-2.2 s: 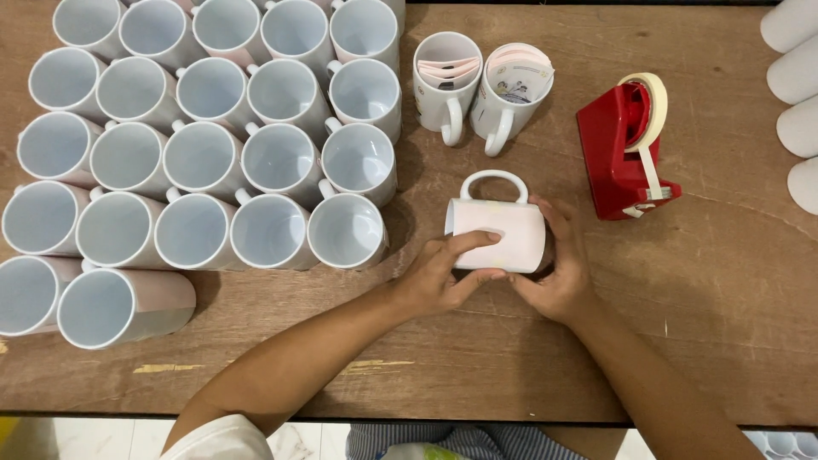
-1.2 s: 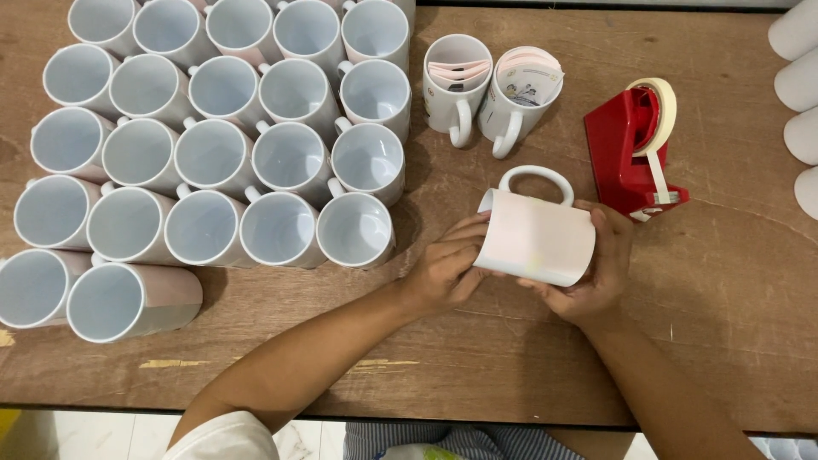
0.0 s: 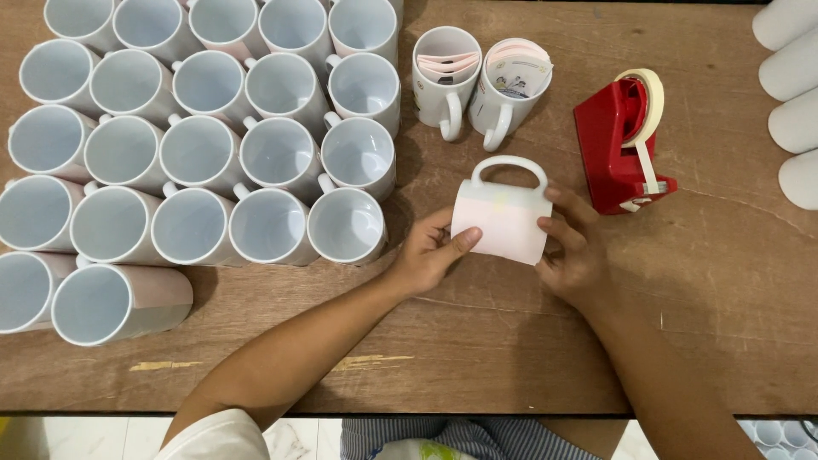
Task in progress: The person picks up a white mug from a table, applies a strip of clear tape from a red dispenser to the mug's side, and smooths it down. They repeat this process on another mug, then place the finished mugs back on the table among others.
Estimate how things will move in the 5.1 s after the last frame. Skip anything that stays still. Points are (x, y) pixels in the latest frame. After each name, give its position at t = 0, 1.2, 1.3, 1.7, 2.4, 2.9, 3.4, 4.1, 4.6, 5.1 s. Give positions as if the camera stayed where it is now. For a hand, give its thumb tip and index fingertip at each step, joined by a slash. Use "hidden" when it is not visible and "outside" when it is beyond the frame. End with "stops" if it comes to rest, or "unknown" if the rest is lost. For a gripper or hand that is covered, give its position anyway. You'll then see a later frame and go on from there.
left hand: (479, 229)/(485, 217) (499, 237)/(493, 253) (499, 237)/(492, 256) (499, 242)/(488, 263) (498, 241)/(499, 259) (496, 239)/(500, 254) (490, 240)/(494, 255) (483, 235)/(487, 251) (492, 241)/(486, 261) (491, 246)/(488, 267)
right hand: (512, 242)/(538, 216) (506, 254)/(541, 198) (511, 251)/(544, 201) (508, 241)/(541, 207) (505, 248)/(542, 208) (506, 245)/(541, 204) (517, 244)/(565, 204) (495, 248)/(502, 215) (518, 243)/(565, 234) (519, 241)/(563, 231)

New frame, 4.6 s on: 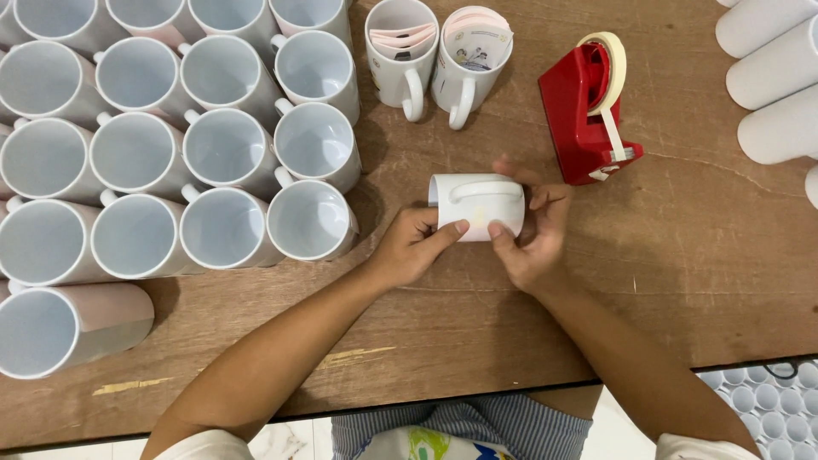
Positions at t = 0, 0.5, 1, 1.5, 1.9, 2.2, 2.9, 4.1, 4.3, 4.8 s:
white mug: (477, 207) (479, 209) (479, 209) (484, 217) (483, 216) (476, 216) (480, 209) (474, 204) (474, 210) (460, 200)
left hand: (464, 224)/(459, 245) (463, 229)/(462, 251) (463, 229)/(465, 249) (485, 234)/(472, 259) (475, 237)/(466, 262) (451, 228)/(454, 242) (455, 249)/(465, 231) (474, 264)/(468, 238) (481, 269)/(475, 248) (464, 224)/(461, 205)
right hand: (489, 225)/(535, 212) (491, 222)/(533, 208) (492, 220)/(531, 203) (488, 221)/(528, 174) (487, 221)/(523, 174) (487, 258)/(510, 167) (494, 246)/(542, 145) (494, 245)/(511, 211) (490, 247)/(516, 209) (523, 73)/(532, 76)

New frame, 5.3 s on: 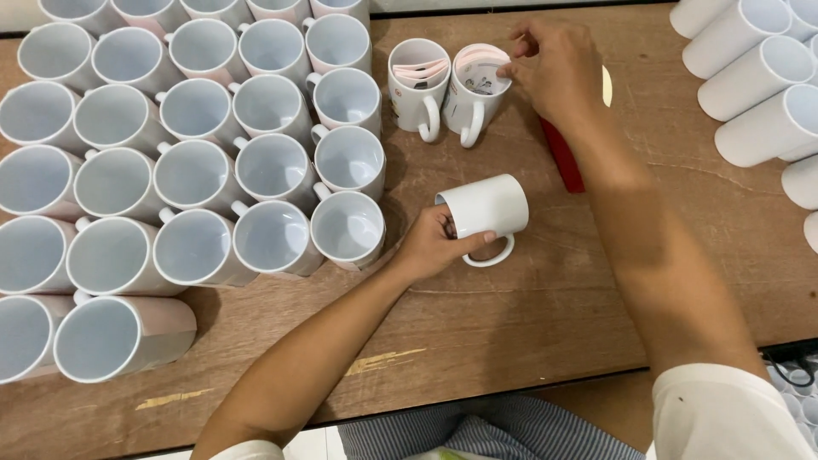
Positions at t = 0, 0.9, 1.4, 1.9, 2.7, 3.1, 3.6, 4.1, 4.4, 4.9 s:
pale pink transfer paper: (483, 70) (485, 197) (489, 205) stops
left hand: (492, 238)/(486, 226) (482, 230)/(478, 208) (473, 212)/(476, 211) (474, 217)/(438, 214) (490, 230)/(466, 183) stops
right hand: (502, 71)/(511, 42) (483, 239)/(483, 235) (499, 219)/(506, 191) (503, 228)/(498, 194) (501, 228)/(496, 190) (500, 227)/(497, 188) (501, 226)/(496, 188) (500, 226)/(495, 189) (500, 226)/(496, 189) (501, 224)/(494, 182)

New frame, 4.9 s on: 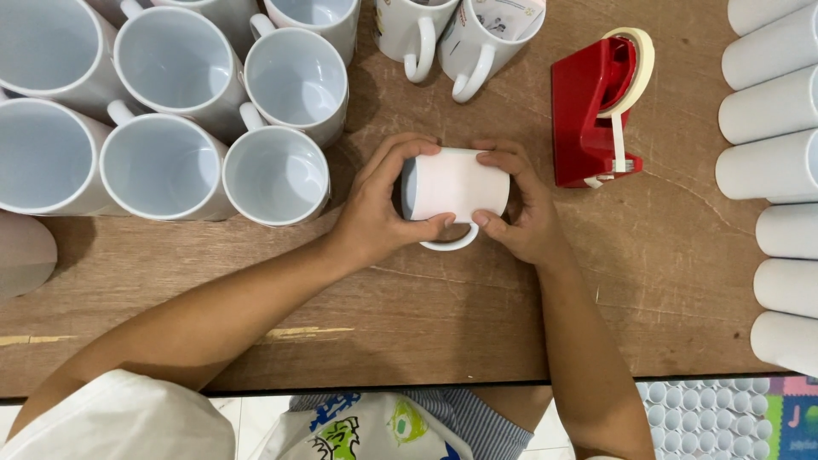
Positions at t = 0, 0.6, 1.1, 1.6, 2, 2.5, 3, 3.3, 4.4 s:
short strip of tape: hidden hidden hidden hidden hidden (618, 139) (624, 151) (621, 168) (622, 179)
right hand: (471, 213)/(477, 158) (470, 214)/(479, 159) (471, 216)/(478, 160) (470, 219)/(478, 160) (549, 179)/(578, 151) (621, 147)/(618, 150) (622, 164)/(622, 170) (616, 171)/(616, 179) (617, 176)/(619, 174)

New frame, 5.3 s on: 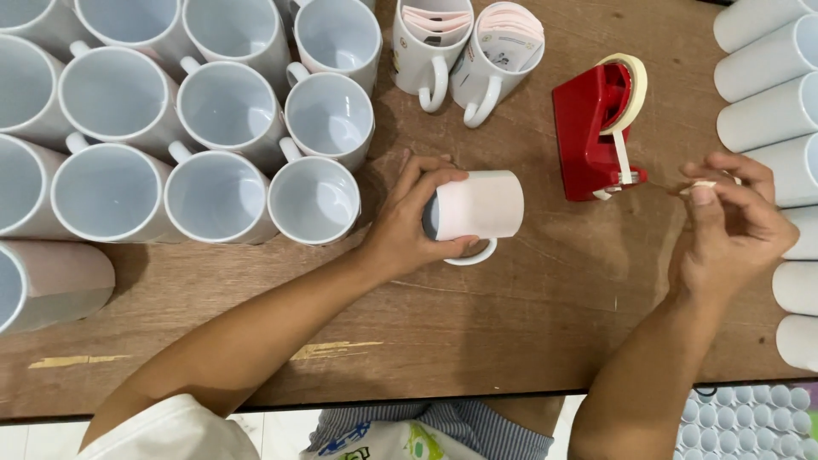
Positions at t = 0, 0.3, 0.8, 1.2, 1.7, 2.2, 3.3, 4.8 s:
short strip of tape: (700, 187) (529, 158) (479, 176) (476, 177) (476, 175) (476, 173) (479, 172) (480, 180)
right hand: (697, 178)/(700, 183) (529, 159)/(526, 150) (484, 173)/(475, 173) (476, 180)/(474, 172) (475, 182)/(476, 171) (480, 178)/(473, 157) (496, 200)/(500, 136) (510, 179)/(508, 137)

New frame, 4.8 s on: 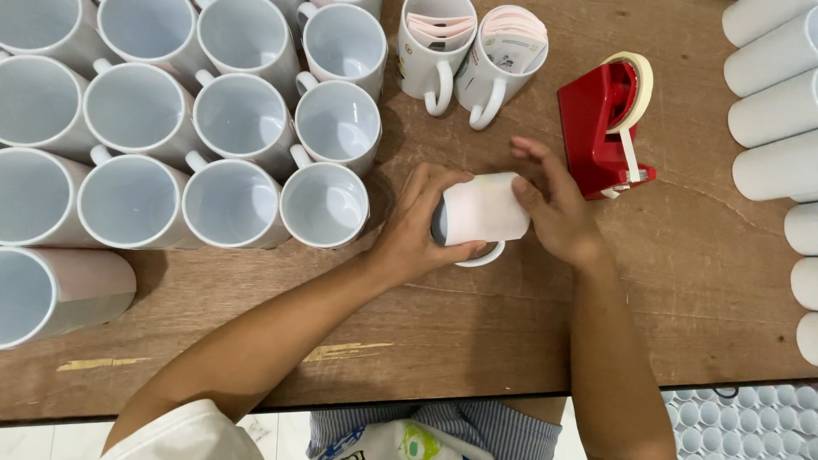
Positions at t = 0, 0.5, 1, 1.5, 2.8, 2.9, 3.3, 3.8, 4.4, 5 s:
white mug: (481, 210) (478, 205) (478, 202) (476, 202) (476, 202) (475, 203) (474, 203) (474, 197) stops
pale pink transfer paper: (486, 210) (484, 206) (482, 202) (480, 202) (480, 201) (480, 202) (479, 202) (479, 196) stops
short strip of tape: hidden hidden (627, 145) (647, 152) (640, 175) (572, 192) (521, 218) (504, 223) (487, 225) (484, 222)
left hand: (484, 245)/(472, 176) (481, 238)/(464, 174) (480, 237)/(455, 173) (479, 236)/(448, 172) (480, 236)/(446, 169) (480, 237)/(446, 170) (479, 237)/(444, 170) (480, 227)/(437, 160) (480, 228)/(441, 166) (478, 227)/(439, 167)
right hand: (517, 179)/(514, 137) (523, 182)/(545, 138) (636, 147)/(626, 159) (653, 160)/(645, 165) (633, 178)/(666, 156) (569, 198)/(580, 170) (522, 217)/(522, 204) (510, 227)/(516, 208) (490, 221)/(535, 191) (486, 220)/(535, 193)

